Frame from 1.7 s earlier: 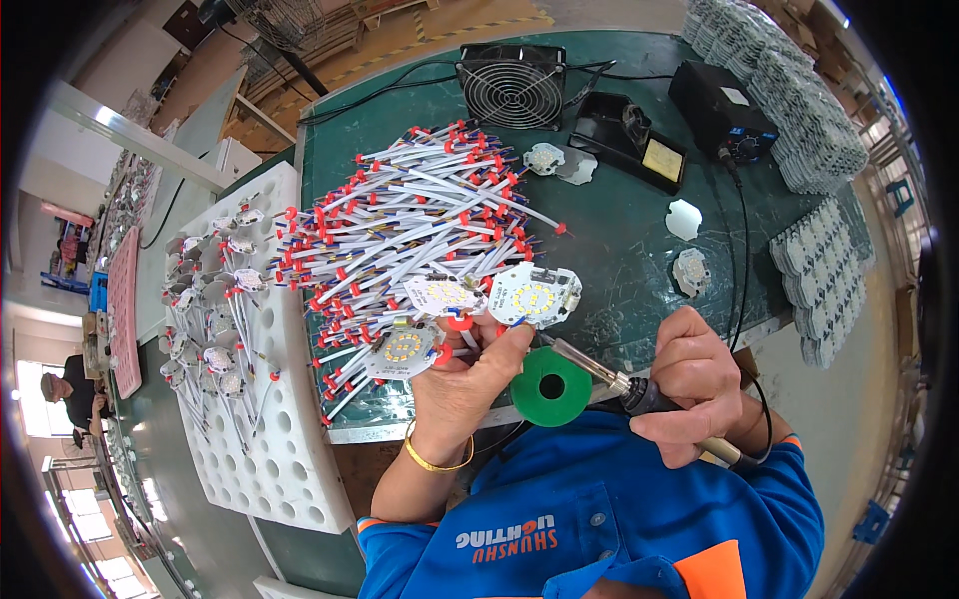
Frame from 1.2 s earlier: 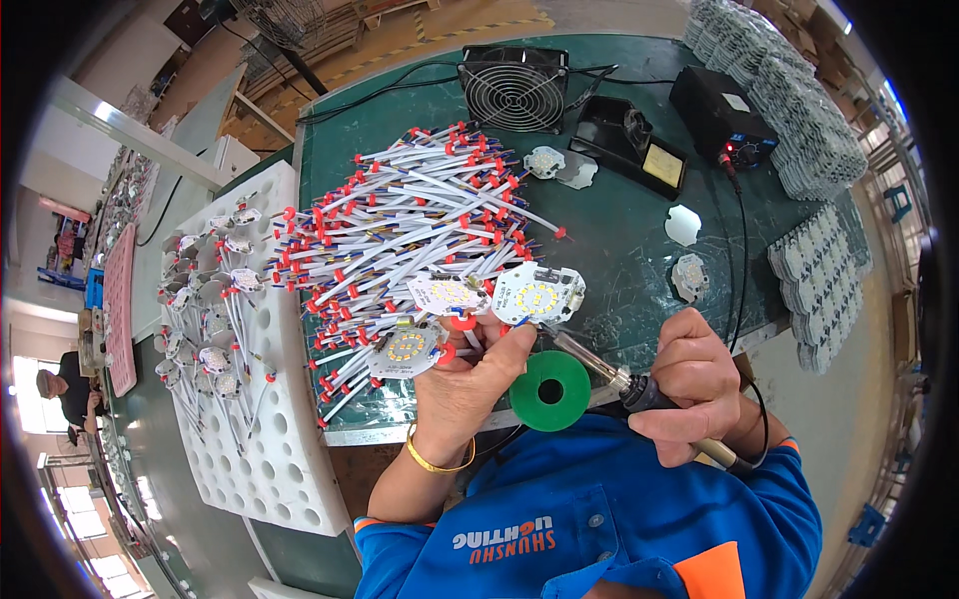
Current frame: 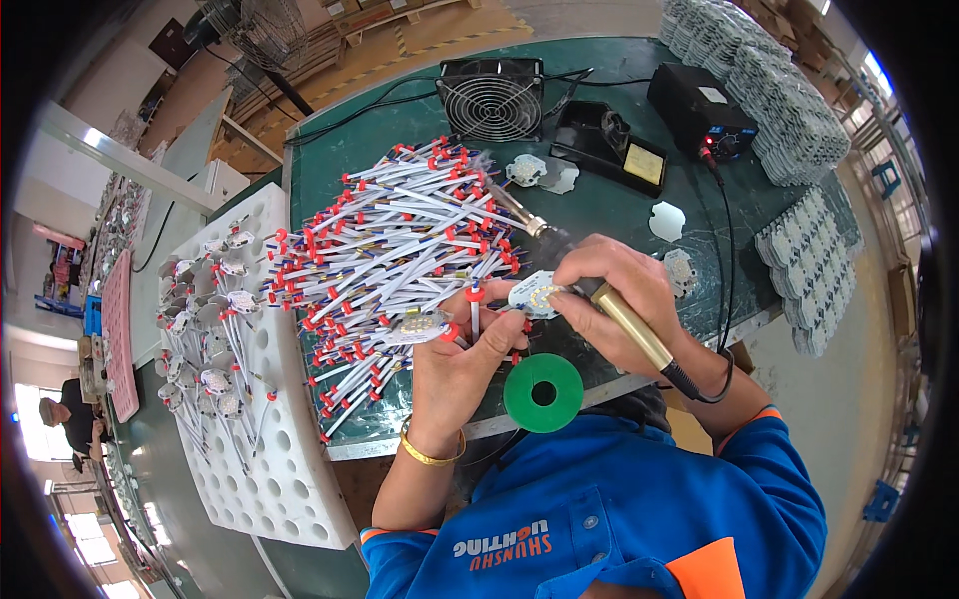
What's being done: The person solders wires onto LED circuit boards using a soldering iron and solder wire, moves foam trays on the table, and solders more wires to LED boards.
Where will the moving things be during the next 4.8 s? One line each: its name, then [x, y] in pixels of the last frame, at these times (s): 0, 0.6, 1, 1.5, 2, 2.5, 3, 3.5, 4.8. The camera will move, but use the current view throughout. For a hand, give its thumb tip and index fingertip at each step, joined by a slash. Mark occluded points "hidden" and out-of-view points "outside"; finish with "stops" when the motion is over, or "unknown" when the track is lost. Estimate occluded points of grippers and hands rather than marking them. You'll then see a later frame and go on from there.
soldering iron: [577, 273] [596, 277] [604, 280] [662, 321] [645, 391] [639, 391] [647, 368] [591, 304] [687, 269]
bunch of wired LED boards: [435, 314] [440, 313] [447, 313] [438, 331] [455, 344] [455, 344] [445, 320] [459, 310] [426, 325]
white LED board: [538, 295] [548, 297] [559, 298] [545, 316] [555, 337] [555, 338] [538, 332] [552, 330] hidden
left hand: [514, 313]/[509, 289] [511, 314]/[519, 292] [522, 312]/[528, 290] [509, 332]/[507, 311] [519, 355]/[522, 332] [522, 356]/[520, 332] [506, 331]/[512, 321] [521, 334]/[530, 318] [486, 321]/[491, 310]
right hand: [558, 302]/[566, 278] [558, 305]/[585, 295] [563, 312]/[601, 299] [635, 368]/[641, 358] [651, 408]/[638, 421] [648, 409]/[629, 420] [650, 383]/[630, 387] [567, 331]/[582, 310] [673, 295]/[677, 269]

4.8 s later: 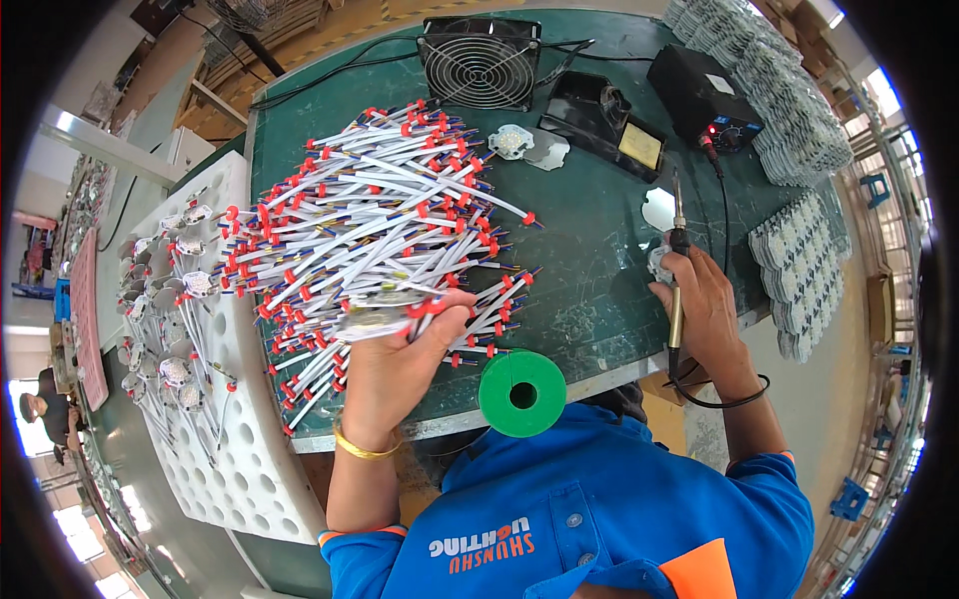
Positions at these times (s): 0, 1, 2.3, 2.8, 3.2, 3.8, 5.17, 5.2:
soldering iron: [679, 262] [679, 238] [565, 239] [614, 195] [596, 205] [581, 247] [588, 253] [589, 255]
bunch of wired LED boards: [393, 314] [447, 260] [405, 277] [409, 277] [403, 273] [402, 274] [403, 309] [403, 312]
white LED board: [661, 264] [646, 252] [525, 288] [549, 201] [526, 222] [510, 256] [526, 263] [527, 265]
left hand: [460, 312]/[466, 298] [489, 267]/[479, 260] [493, 272]/[486, 249] [496, 280]/[502, 246] [486, 276]/[499, 260] [487, 271]/[497, 263] [506, 300]/[504, 280] [506, 301]/[504, 281]
right hand: [661, 287]/[668, 261] [647, 242]/[661, 229] [533, 278]/[550, 246] [562, 222]/[592, 188] [536, 241]/[573, 204] [527, 273]/[566, 248] [537, 279]/[569, 246] [537, 281]/[568, 248]

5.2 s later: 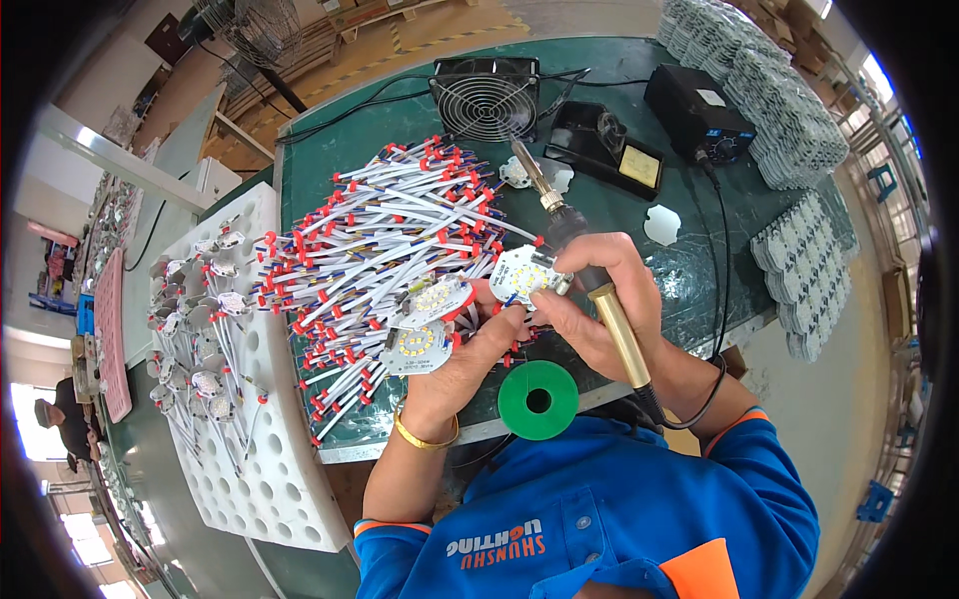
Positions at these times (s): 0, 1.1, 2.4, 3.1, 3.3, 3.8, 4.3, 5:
soldering iron: [584, 267] [626, 411] [588, 267] [586, 290] [591, 295] [595, 304] [655, 344] [635, 410]
bunch of wired LED boards: [426, 325] [427, 392] [440, 343] [419, 333] [423, 334] [433, 337] [452, 383] [457, 410]
white LED board: [529, 277] [528, 323] [542, 305] [539, 301] [546, 305] [550, 314] [545, 344] [550, 358]
left hand: [516, 313]/[514, 296] [519, 354]/[515, 353] [528, 340]/[525, 326] [502, 322]/[506, 294] [511, 323]/[516, 296] [513, 329]/[518, 305] [511, 358]/[515, 334] [513, 375]/[516, 350]
right hand: [541, 293]/[564, 261] [631, 426]/[614, 438] [560, 300]/[570, 268] [551, 306]/[572, 300] [554, 317]/[578, 311] [552, 327]/[584, 318] [622, 397]/[634, 368] [639, 428]/[626, 437]

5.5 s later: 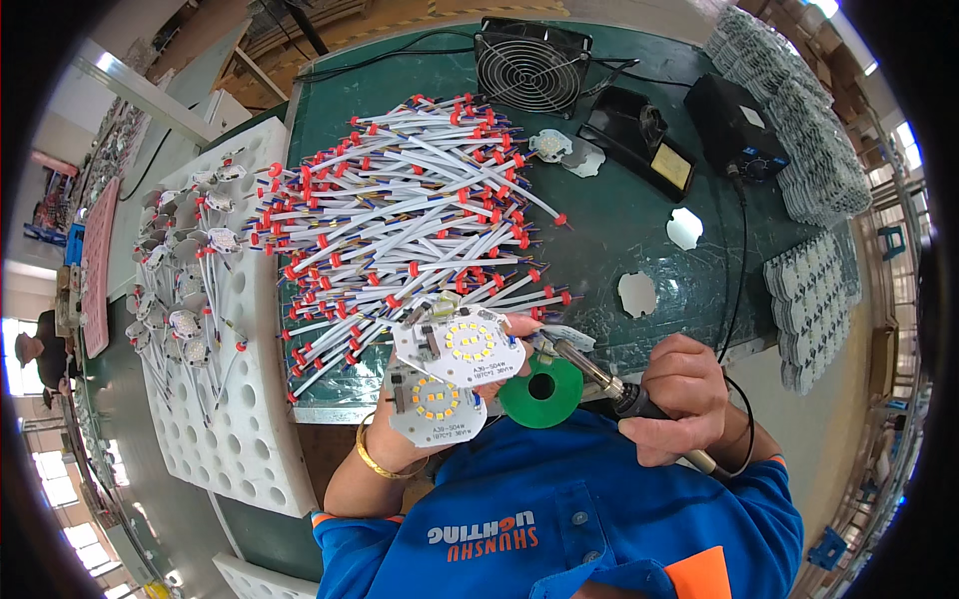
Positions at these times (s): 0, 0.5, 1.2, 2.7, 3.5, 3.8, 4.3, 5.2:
soldering iron: [637, 401] [648, 334] [619, 291] [684, 252] [679, 279] [676, 253] [630, 226] [611, 234]
bunch of wired LED boards: [453, 374] [445, 325] [459, 304] hidden hidden hidden hidden hidden
white LED board: [637, 294] [637, 294] [637, 294] [637, 294] [652, 289] [635, 276] [576, 243] [544, 261]
white wire with red grommet: hidden hidden hidden hidden hidden [532, 292] [515, 279] [494, 286]
left hand: [520, 352]/[526, 323] [522, 333]/[528, 306] [543, 318]/[546, 314] [189, 401]/[161, 399] [532, 322]/[537, 303] [538, 300]/[537, 284] [535, 280]/[536, 258] [528, 287]/[524, 270]
right hand: [634, 420]/[623, 429] [636, 367]/[634, 361] [593, 331]/[609, 295] [657, 251]/[660, 231] [652, 288]/[664, 276] [629, 279]/[658, 258] [577, 263]/[608, 228] [559, 277]/[594, 235]

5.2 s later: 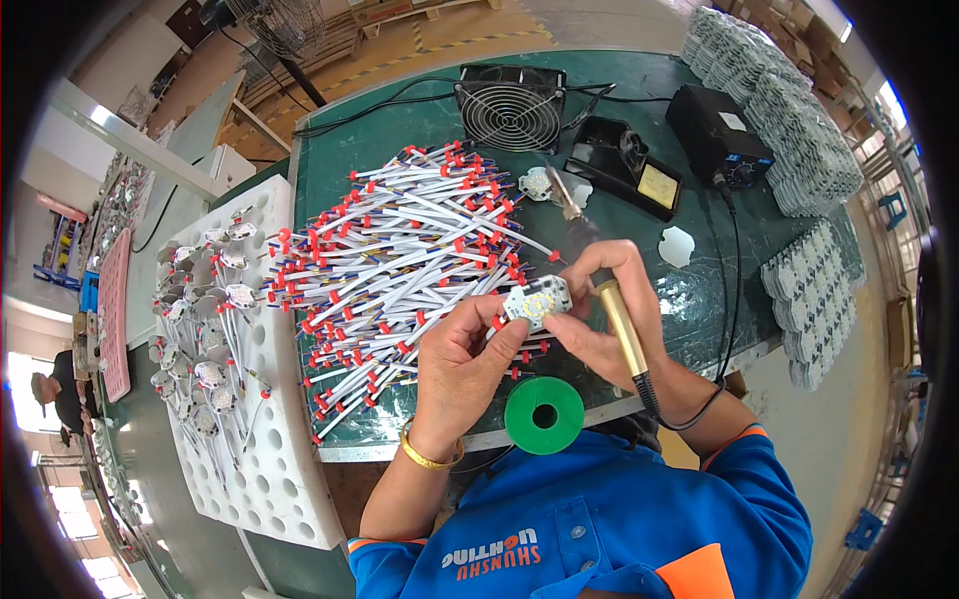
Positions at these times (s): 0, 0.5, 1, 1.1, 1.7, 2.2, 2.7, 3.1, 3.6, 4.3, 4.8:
soldering iron: [596, 270] [605, 261] [602, 258] [603, 262] [603, 268] [583, 287] [576, 286] [676, 340] [641, 442] [629, 435] [642, 425]
white LED board: [536, 301] [548, 283] [548, 283] [548, 284] [559, 288] [543, 308] [538, 309] [528, 345] [540, 355] [539, 349] [525, 330]
white wire with red grommet: [493, 328] [507, 329] [505, 329] [505, 330] [501, 328] [498, 341] [496, 341] [489, 376] [498, 387] [499, 385] [489, 365]
left hand: [524, 326]/[520, 310] [523, 327]/[533, 313] [523, 327]/[534, 315] [524, 326]/[535, 317] [525, 328]/[529, 306] [526, 339]/[521, 319] [523, 341]/[523, 329] [518, 374]/[518, 359] [525, 386]/[525, 369] [527, 384]/[528, 365] [515, 361]/[519, 361]
right hand: [551, 315]/[580, 273] [551, 303]/[584, 259] [550, 302]/[584, 261] [550, 305]/[584, 264] [568, 303]/[589, 268] [560, 326]/[568, 286] [552, 332]/[557, 287] [641, 419]/[646, 374] [651, 455]/[634, 472] [634, 450]/[618, 463] [646, 431]/[633, 442]

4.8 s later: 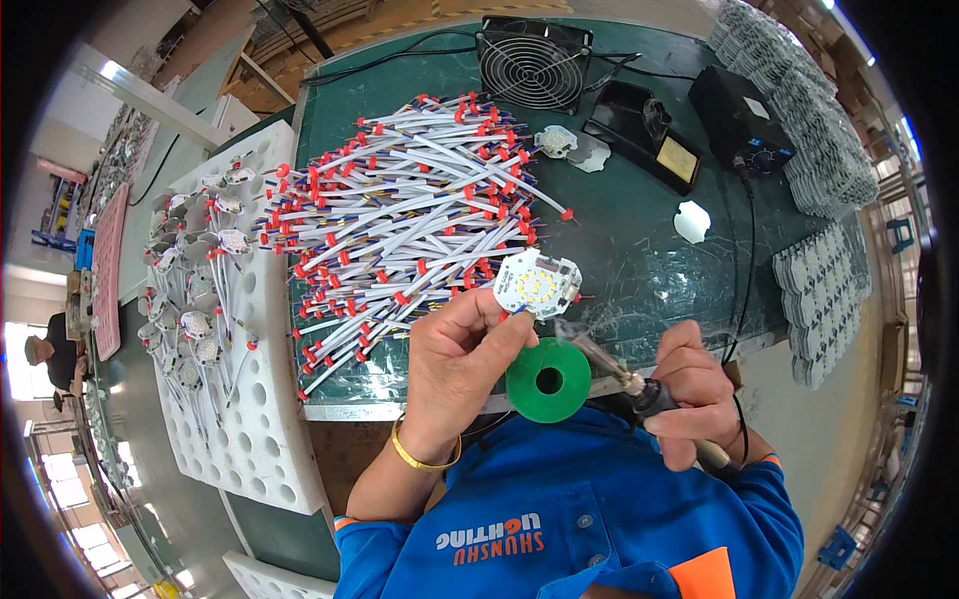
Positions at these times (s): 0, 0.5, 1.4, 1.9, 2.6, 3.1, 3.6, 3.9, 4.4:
soldering iron: [653, 398] [585, 261] [609, 290] [611, 295] [657, 383] [641, 413] [636, 404] [637, 386] [604, 315]
white LED board: [536, 283] [541, 283] [561, 299] [563, 303] [561, 323] [562, 340] [562, 340] [560, 326] [561, 319]
left hand: [523, 317]/[527, 318] [534, 309]/[534, 303] [526, 310]/[536, 284] [530, 309]/[541, 296] [529, 336]/[534, 312] [531, 350]/[539, 327] [530, 351]/[538, 328] [525, 333]/[529, 319] [532, 316]/[542, 308]
right hand: [655, 405]/[644, 416] [562, 281]/[568, 255] [567, 306]/[597, 302] [563, 313]/[601, 308] [638, 428]/[651, 410] [635, 435]/[632, 439] [633, 421]/[624, 427] [637, 408]/[629, 412] [575, 322]/[592, 307]

